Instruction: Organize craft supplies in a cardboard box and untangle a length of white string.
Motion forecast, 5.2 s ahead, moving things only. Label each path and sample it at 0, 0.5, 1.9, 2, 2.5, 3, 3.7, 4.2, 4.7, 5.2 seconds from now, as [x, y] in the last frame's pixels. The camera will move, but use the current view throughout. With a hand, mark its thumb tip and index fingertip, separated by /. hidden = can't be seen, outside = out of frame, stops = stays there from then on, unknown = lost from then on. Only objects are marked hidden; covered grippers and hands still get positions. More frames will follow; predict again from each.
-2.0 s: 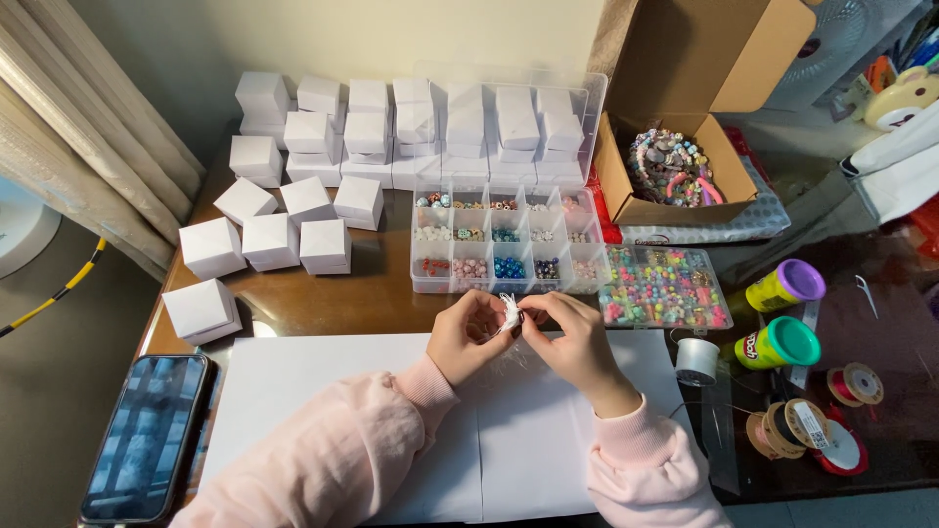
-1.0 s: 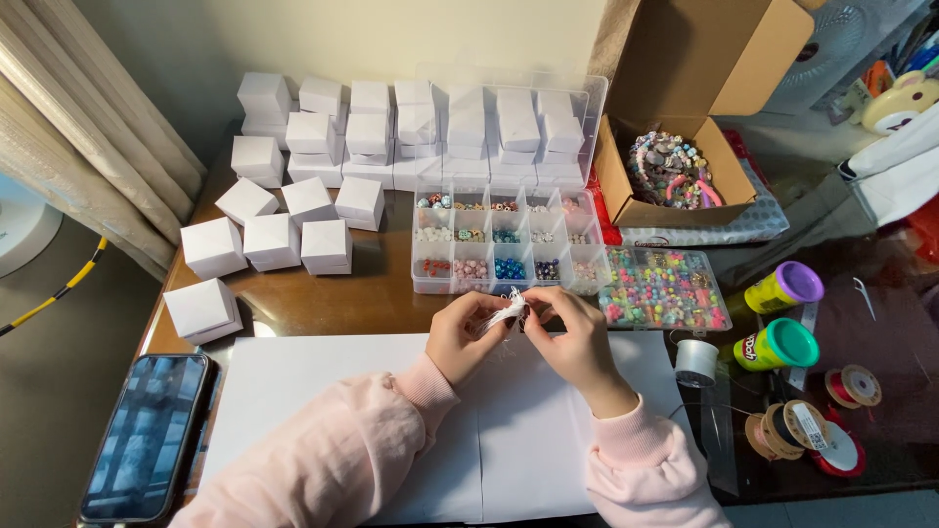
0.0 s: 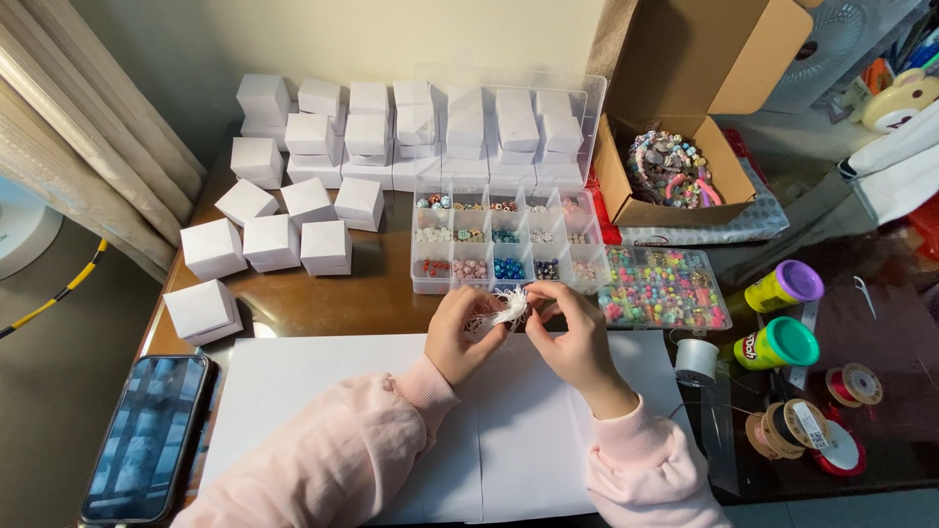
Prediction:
tangled bundle of white string: [508, 308] [509, 307] [512, 305] [506, 299] [477, 287] [478, 292] [477, 292] [493, 313] [526, 302] [547, 302]
left hand: [505, 324]/[497, 311] [506, 321]/[504, 319] [487, 314]/[486, 303] [478, 312]/[476, 298] [458, 299]/[461, 291] [460, 302]/[468, 297] [450, 297]/[461, 291] [478, 308]/[493, 287] [480, 303]/[489, 302] [477, 293]/[481, 302]
right hand: [534, 308]/[530, 290] [534, 312]/[532, 287] [574, 292]/[582, 271] [573, 288]/[583, 276] [609, 282]/[610, 268] [632, 284]/[613, 276] [680, 279]/[685, 277] [504, 346]/[514, 286] [569, 283]/[564, 277] [613, 268]/[609, 262]

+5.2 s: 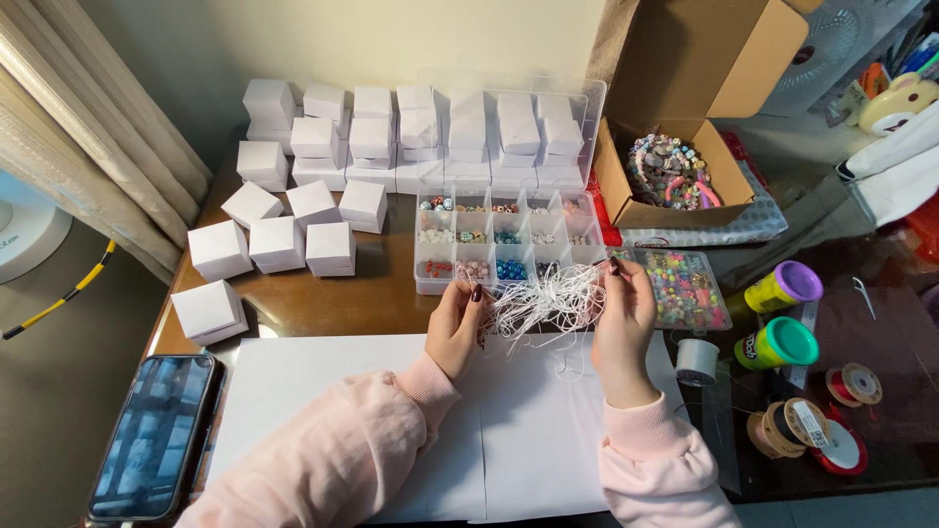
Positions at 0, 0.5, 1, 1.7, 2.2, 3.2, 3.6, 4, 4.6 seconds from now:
tangled bundle of white string: [547, 302] [561, 315] [543, 332] [552, 359] [555, 359] [547, 349] [556, 353] [559, 354] [551, 345]
left hand: [478, 294]/[482, 302] [465, 288]/[482, 300] [481, 298]/[495, 310] [515, 352]/[506, 343] [527, 351]/[508, 332] [523, 332]/[519, 297] [524, 341]/[517, 336] [516, 340]/[509, 334] [474, 299]/[474, 295]
right hand: [612, 268]/[608, 262] [629, 280]/[620, 288] [598, 294]/[584, 306] [553, 314]/[553, 305] [547, 315]/[549, 307] [544, 298]/[540, 299] [589, 293]/[579, 297] [631, 292]/[616, 291] [626, 278]/[613, 282]

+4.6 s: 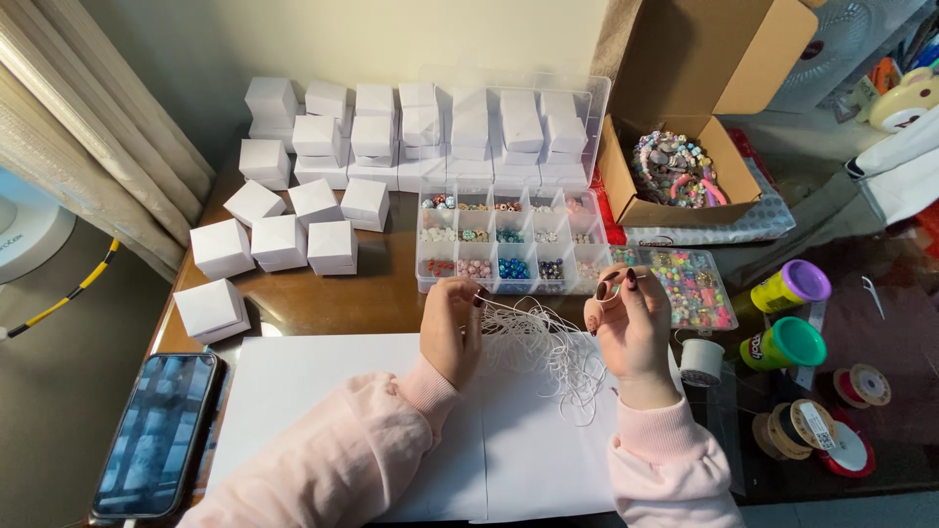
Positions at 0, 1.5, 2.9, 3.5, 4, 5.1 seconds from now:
tangled bundle of white string: [555, 346] [482, 295] [409, 341] [386, 336] [355, 333] [401, 352]
single strand of white string: hidden [564, 317] [521, 320] [457, 274] [504, 323] [531, 307]
left hand: [477, 299]/[476, 295] [455, 274]/[458, 264] [443, 279]/[467, 288] [308, 210]/[342, 226] [452, 286]/[450, 294] [414, 339]/[410, 330]
right hand: [631, 278]/[617, 282] [641, 269]/[616, 280] [572, 289]/[559, 299] [588, 280]/[576, 288] [562, 312]/[535, 326] [608, 277]/[587, 291]

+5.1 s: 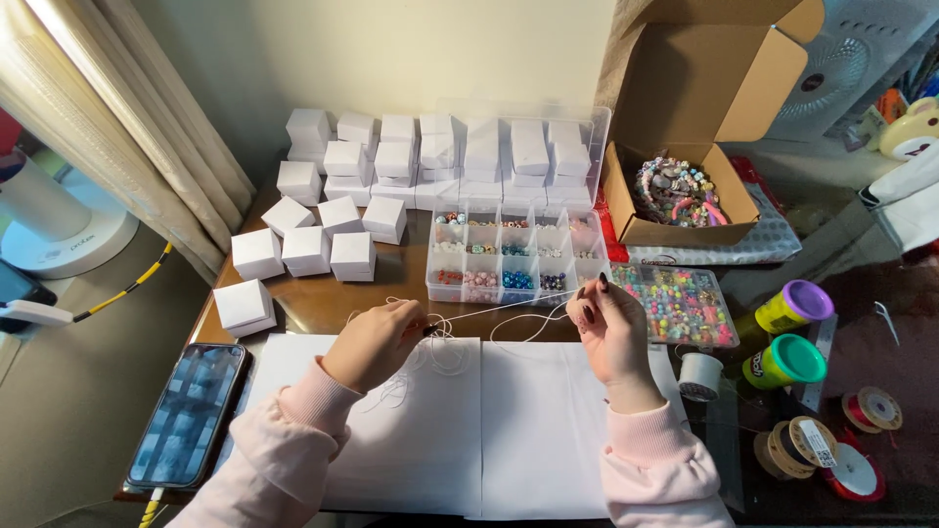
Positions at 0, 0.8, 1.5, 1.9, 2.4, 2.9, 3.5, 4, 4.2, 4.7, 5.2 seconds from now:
tangled bundle of white string: [408, 346] [407, 321] [341, 304] [351, 302] [381, 315] [361, 307] [353, 306] [342, 324] stops
single strand of white string: [528, 308] [548, 314] [545, 305] [557, 314] [549, 305] [562, 308] [566, 310] [548, 319] [528, 333] [526, 307] [533, 307]
left hand: [420, 335]/[417, 326] [385, 296]/[388, 288] [318, 263]/[317, 260] [312, 255]/[303, 246] [384, 342]/[386, 311] [338, 304]/[340, 289] [321, 304]/[323, 287] [494, 350]/[496, 311] [531, 354]/[529, 312] [492, 318]/[496, 312] [465, 300]/[464, 289]
right hand: [601, 282]/[581, 295] [630, 272]/[612, 283] [643, 270]/[627, 279] [643, 273]/[631, 281] [637, 276]/[622, 283] [664, 283]/[656, 290] [652, 277]/[635, 288] [579, 290]/[568, 309] [535, 311]/[529, 339] [561, 292]/[547, 307] [627, 276]/[609, 286]

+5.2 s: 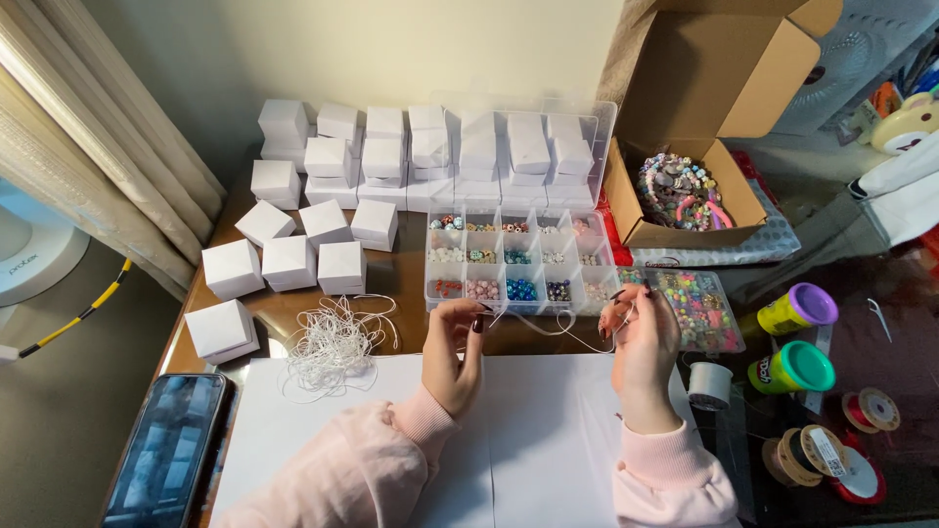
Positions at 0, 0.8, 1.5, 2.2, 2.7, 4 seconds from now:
single strand of white string: [546, 327] [507, 326] [525, 330] stops
left hand: [473, 322]/[471, 310] [536, 378]/[536, 331] [495, 328]/[496, 329] [483, 319]/[478, 324] [486, 325]/[482, 328] [492, 332]/[488, 333]
right hand: [644, 292]/[626, 302] [534, 353]/[524, 344] [562, 312]/[557, 316] [596, 296]/[562, 309] [587, 299]/[562, 309] [590, 311]/[575, 282]

